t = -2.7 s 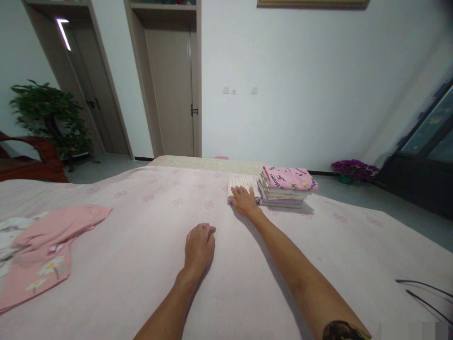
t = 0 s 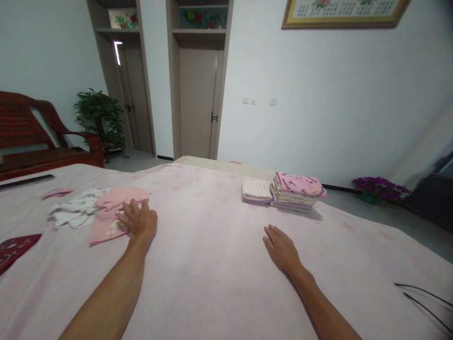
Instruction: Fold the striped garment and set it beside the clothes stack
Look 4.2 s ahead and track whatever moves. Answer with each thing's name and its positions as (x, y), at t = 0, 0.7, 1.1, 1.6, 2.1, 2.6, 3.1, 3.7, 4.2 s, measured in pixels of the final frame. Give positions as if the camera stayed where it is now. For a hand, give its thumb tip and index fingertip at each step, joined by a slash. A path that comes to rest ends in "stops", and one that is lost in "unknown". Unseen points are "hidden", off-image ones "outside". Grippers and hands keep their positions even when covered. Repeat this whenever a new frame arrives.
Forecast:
pink pants with daisy print: (116, 210) (119, 200) (124, 206) (221, 242) (225, 249) (229, 250) (236, 245) (241, 246) (241, 243)
left hand: (151, 210)/(148, 204) (126, 207)/(122, 204) (145, 200)/(142, 194) (227, 246)/(232, 246) (208, 233)/(212, 231) (204, 235)/(207, 234) (210, 234)/(214, 231) (194, 229)/(195, 230) unknown
right hand: (266, 238)/(265, 229) (267, 238)/(265, 229) (267, 239)/(265, 229) (267, 239)/(262, 234) (255, 253)/(245, 243) (270, 239)/(265, 232) (289, 230)/(285, 236) (286, 235)/(285, 234) (296, 227)/(290, 233)

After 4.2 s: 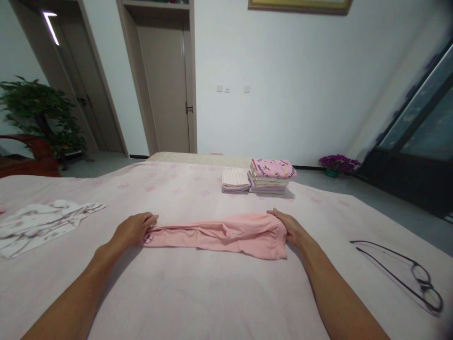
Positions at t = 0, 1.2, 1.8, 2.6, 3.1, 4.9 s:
pink pants with daisy print: (219, 234) (227, 232) (224, 221) (230, 225) (232, 228) (228, 233)
right hand: (271, 209)/(267, 215) (277, 228)/(264, 214) (274, 213)/(268, 204) (271, 229)/(265, 220) (275, 226)/(269, 220) (276, 202)/(277, 207)

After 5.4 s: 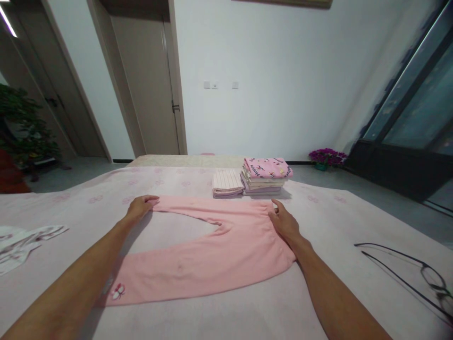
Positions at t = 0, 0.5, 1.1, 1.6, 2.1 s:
right hand: (272, 212)/(273, 202) (274, 212)/(277, 201) (265, 214)/(261, 211) (264, 215)/(263, 207) (264, 215)/(262, 207)

